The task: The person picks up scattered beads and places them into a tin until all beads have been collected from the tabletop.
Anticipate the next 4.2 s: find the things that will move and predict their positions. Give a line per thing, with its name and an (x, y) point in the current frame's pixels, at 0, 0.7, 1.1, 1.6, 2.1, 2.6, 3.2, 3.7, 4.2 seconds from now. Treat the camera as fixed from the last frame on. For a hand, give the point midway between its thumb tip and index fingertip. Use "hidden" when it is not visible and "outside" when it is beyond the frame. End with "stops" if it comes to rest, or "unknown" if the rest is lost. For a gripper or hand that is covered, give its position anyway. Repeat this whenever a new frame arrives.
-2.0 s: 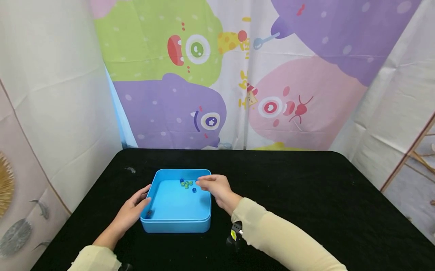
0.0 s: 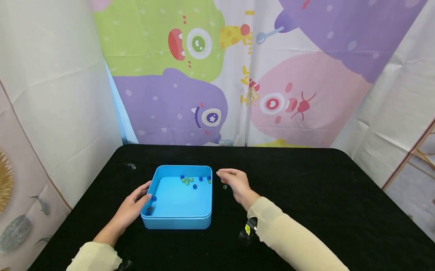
green glass bead: (228, 181) (228, 181) (228, 181) (228, 181) (228, 181) (226, 180) (217, 178) (209, 176) (195, 176)
right hand: (216, 170) (227, 174) (226, 178) (225, 180) (225, 180) (224, 177) (215, 175) (207, 173) (194, 173)

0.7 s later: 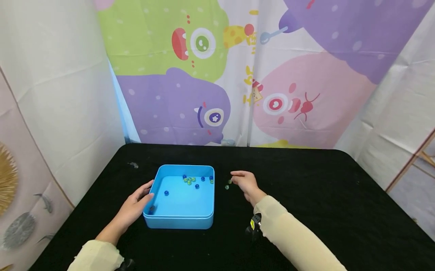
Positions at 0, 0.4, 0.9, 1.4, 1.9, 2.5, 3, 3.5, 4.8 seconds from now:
green glass bead: (230, 181) (230, 181) (230, 181) (230, 181) (228, 180) (219, 178) (212, 176) (199, 176) (182, 179)
right hand: (229, 174) (229, 179) (227, 180) (227, 180) (226, 177) (218, 175) (209, 173) (197, 172) (198, 170)

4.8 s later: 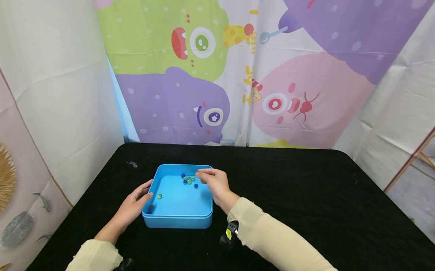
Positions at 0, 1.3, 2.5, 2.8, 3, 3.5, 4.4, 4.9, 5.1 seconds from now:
green glass bead: (226, 187) (226, 187) (225, 188) (225, 188) (225, 185) (224, 180) (206, 177) (195, 177) (193, 178)
right hand: (197, 170) (222, 173) (223, 185) (222, 185) (223, 183) (222, 178) (205, 174) (194, 174) (192, 175)

